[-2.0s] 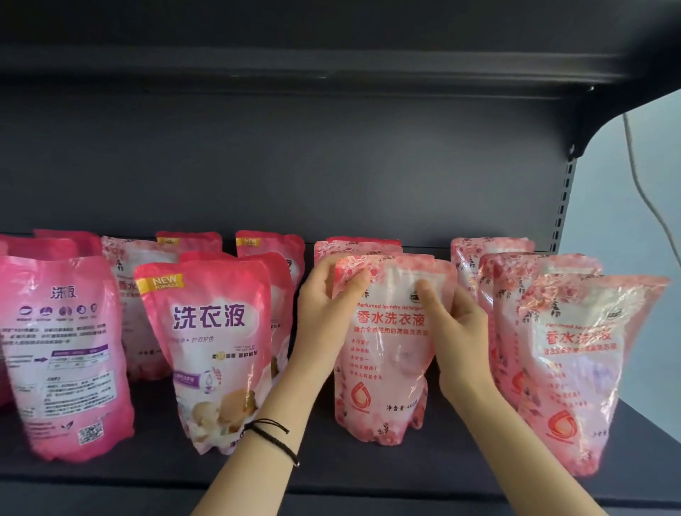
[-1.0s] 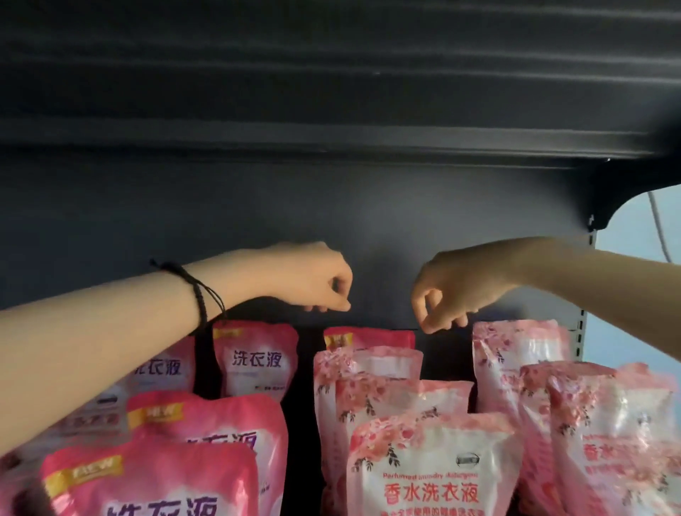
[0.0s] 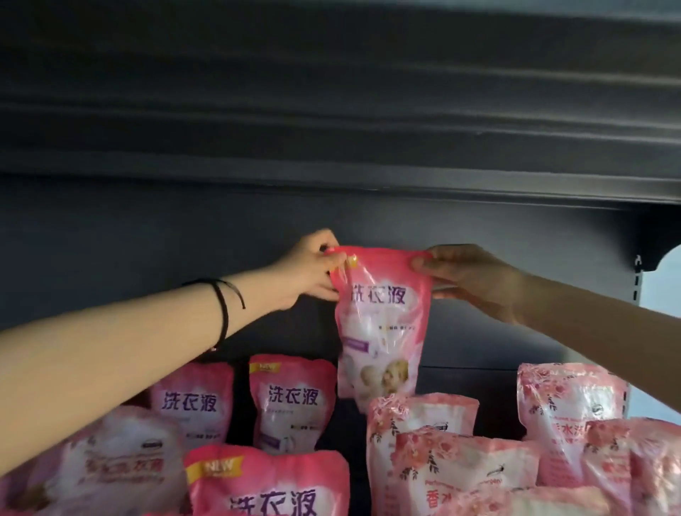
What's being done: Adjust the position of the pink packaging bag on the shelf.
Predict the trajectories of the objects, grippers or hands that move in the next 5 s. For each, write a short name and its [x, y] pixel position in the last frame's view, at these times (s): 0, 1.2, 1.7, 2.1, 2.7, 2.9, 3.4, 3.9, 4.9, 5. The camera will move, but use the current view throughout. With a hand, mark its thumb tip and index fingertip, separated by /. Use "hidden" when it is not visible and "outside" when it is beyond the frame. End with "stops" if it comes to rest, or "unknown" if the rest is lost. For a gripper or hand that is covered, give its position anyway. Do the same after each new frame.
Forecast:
bright pink detergent pouch: [380, 325] outside outside outside outside outside outside outside outside outside
light pink floral detergent pouch: [117, 468] [117, 468] [117, 468] [117, 468] [117, 468] [117, 468] [117, 468] [117, 468] [93, 447] [100, 444]
left hand: [344, 255]/[337, 258] outside/[63, 364] outside outside/[125, 508] [209, 488]/[212, 439] [197, 504]/[188, 457] outside/[195, 498] [233, 459]/[254, 427] [87, 426]/[112, 404] [97, 425]/[89, 417]
right hand: [411, 270]/[406, 274] [363, 405]/[318, 482] outside outside [323, 476]/outside [316, 497]/outside outside [331, 457]/[308, 449] [156, 444]/[177, 411] [173, 429]/[186, 413]

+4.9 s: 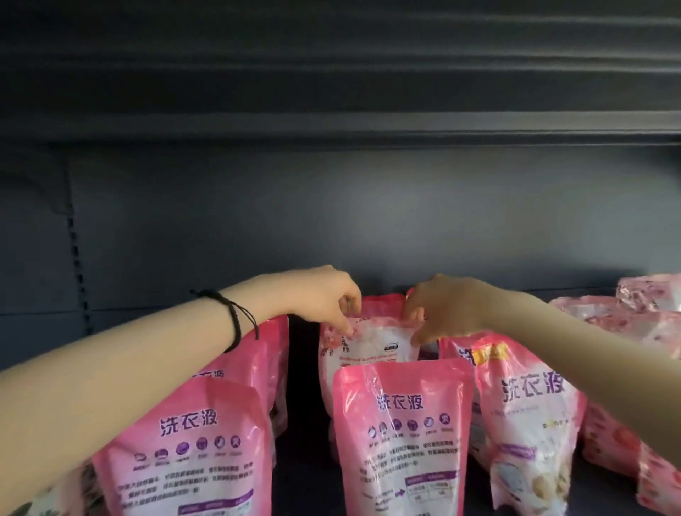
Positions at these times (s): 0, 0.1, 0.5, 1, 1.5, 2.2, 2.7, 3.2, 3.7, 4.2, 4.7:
light pink floral detergent pouch: [369, 346] [371, 345] [379, 296] [387, 218] [537, 234] outside outside [680, 413] [675, 415] [665, 417] [665, 417]
left hand: [354, 334]/[355, 320] [354, 335]/[347, 329] [359, 243]/[353, 247] [363, 126]/[352, 130] [473, 141]/[499, 141] outside outside [670, 353]/[646, 331] [663, 345]/[654, 319] [673, 336]/outside [593, 270]/[594, 277]
right hand: [410, 341]/[400, 323] [413, 332]/[406, 325] [410, 239]/[399, 244] [418, 190]/[408, 200] [586, 188]/[561, 200] outside outside outside outside outside outside/[674, 322]

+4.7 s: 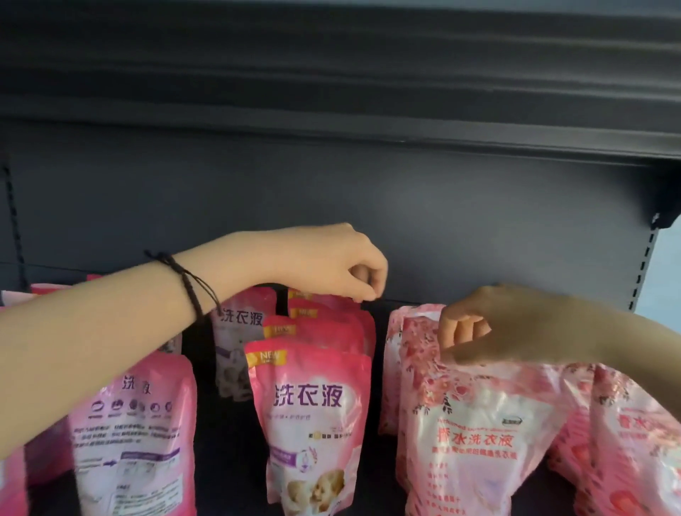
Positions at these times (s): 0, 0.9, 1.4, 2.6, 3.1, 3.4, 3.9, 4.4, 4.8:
bright pink detergent pouch: [136, 442] [156, 414] [153, 414] [169, 453] [195, 406] [211, 396] [248, 355] [213, 359] [199, 381]
left hand: [377, 293]/[380, 300] [125, 384]/[147, 369] [138, 350]/[120, 342] [139, 399]/[166, 376] [140, 369]/[172, 355] [144, 374]/[162, 356] [207, 364]/[205, 341] [178, 326]/[191, 307] [34, 310]/[47, 310]
right hand: [439, 359]/[439, 359] [156, 383]/[189, 380] [165, 365]/[186, 365] [150, 330]/[181, 369] [193, 421]/[201, 393] [170, 439]/[236, 378] [213, 383]/[266, 338] [176, 364]/[152, 343] [62, 343]/[57, 335]

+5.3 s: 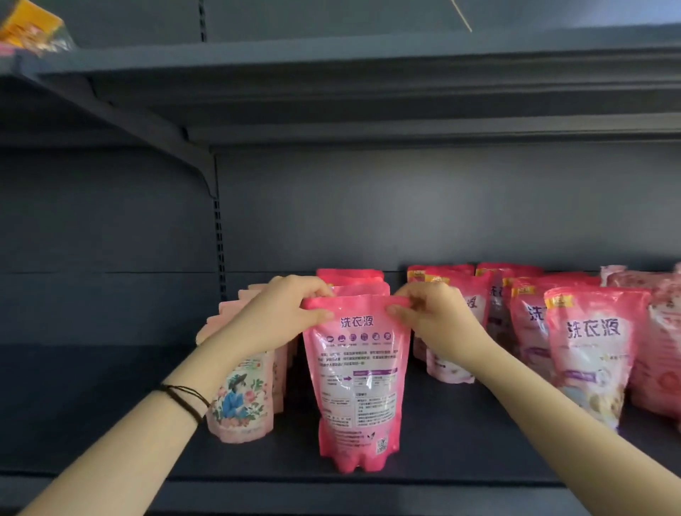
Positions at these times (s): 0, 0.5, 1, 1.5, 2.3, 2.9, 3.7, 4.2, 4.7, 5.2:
bright pink detergent pouch: [359, 381] [446, 357] [473, 364] [485, 352] [476, 334] [471, 345] [471, 345] [471, 345] [471, 345] hidden
bright pink detergent pouch: [362, 288] [362, 288] [362, 288] [362, 288] [362, 288] [357, 352] [423, 352] [479, 360] [489, 367] [489, 356]
left hand: [333, 314]/[338, 299] [416, 289]/[419, 288] [473, 295]/[458, 297] [466, 362]/[443, 311] [468, 353]/[453, 323] [373, 290]/[373, 282] [403, 297]/[395, 290] [484, 305]/[465, 307] [460, 320]/[453, 300] [485, 395]/[466, 337]
right hand: [388, 308]/[395, 315] [468, 284]/[468, 289] [449, 347]/[470, 324] [510, 340]/[501, 338] [481, 362]/[492, 326] [414, 303]/[409, 283] [452, 278]/[440, 280] [494, 294]/[482, 280] [509, 363]/[504, 362] [482, 409]/[514, 346]

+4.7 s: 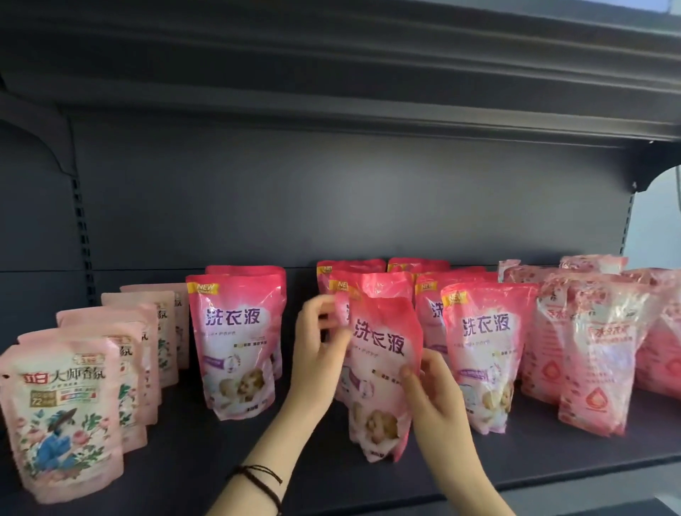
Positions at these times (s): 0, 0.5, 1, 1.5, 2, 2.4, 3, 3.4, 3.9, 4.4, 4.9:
bright pink detergent pouch: [381, 375] [386, 360] [379, 362] stops
bright pink detergent pouch: [236, 344] [236, 344] [236, 344] [236, 344] [224, 339] [258, 296] [500, 352] [533, 377] [540, 380] [515, 358] [505, 368]
left hand: [352, 323]/[346, 301] [380, 403]/[360, 341] [383, 404]/[362, 343] [253, 295]/[258, 287] [208, 286]/[198, 284] [235, 191]/[241, 205] [451, 257]/[447, 278] [490, 285]/[499, 307] [508, 338]/[470, 306] [508, 357]/[495, 332] [474, 350]/[465, 345]
right hand: [401, 368]/[395, 368] [378, 419]/[409, 348] [380, 417]/[404, 334] [310, 280]/[308, 282] [263, 275]/[268, 275] [305, 215]/[313, 226] [509, 266]/[513, 271] [542, 298]/[545, 305] [543, 348]/[577, 305] [498, 385]/[519, 356] [535, 357]/[548, 351]

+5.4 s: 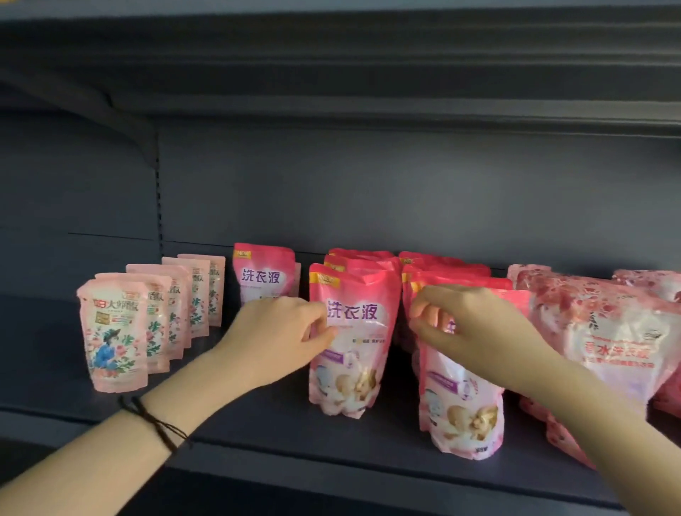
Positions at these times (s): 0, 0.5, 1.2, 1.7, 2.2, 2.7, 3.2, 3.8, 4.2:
bright pink detergent pouch: [264, 279] [264, 279] [249, 293] [230, 265] [296, 333] [347, 364] [351, 360] [350, 352] [343, 354]
left hand: [339, 326]/[322, 330] [220, 277]/[222, 266] [234, 254]/[229, 248] [212, 194]/[213, 197] [266, 231]/[268, 250] [319, 270]/[330, 281] [317, 328]/[323, 310] [321, 321]/[328, 312] [310, 300]/[308, 293]
right hand: [414, 323]/[414, 323] [241, 280]/[240, 266] [275, 253]/[291, 255] [259, 196]/[255, 203] [339, 243]/[334, 252] [391, 288]/[386, 303] [352, 357]/[388, 334] [346, 351]/[385, 332] [368, 324]/[382, 274]

